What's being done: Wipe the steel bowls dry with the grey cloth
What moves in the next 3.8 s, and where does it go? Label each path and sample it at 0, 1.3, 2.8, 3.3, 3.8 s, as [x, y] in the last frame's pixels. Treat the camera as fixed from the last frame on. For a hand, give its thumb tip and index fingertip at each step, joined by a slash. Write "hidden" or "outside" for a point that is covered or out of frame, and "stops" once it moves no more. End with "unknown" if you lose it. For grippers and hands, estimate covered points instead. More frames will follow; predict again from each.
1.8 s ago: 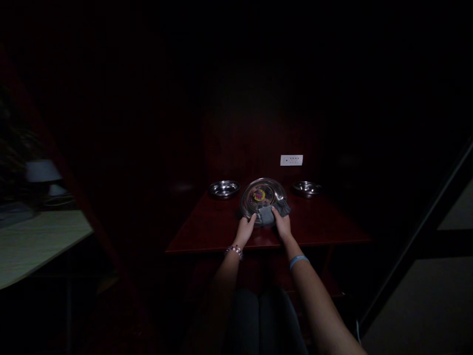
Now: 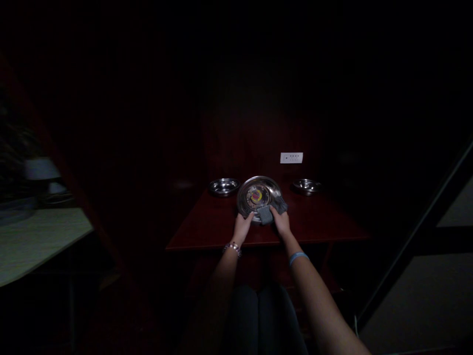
left hand: [254, 212]/[250, 206] [254, 213]/[251, 208] [251, 211]/[249, 205] [247, 212]/[248, 208] [242, 206]/[245, 205]

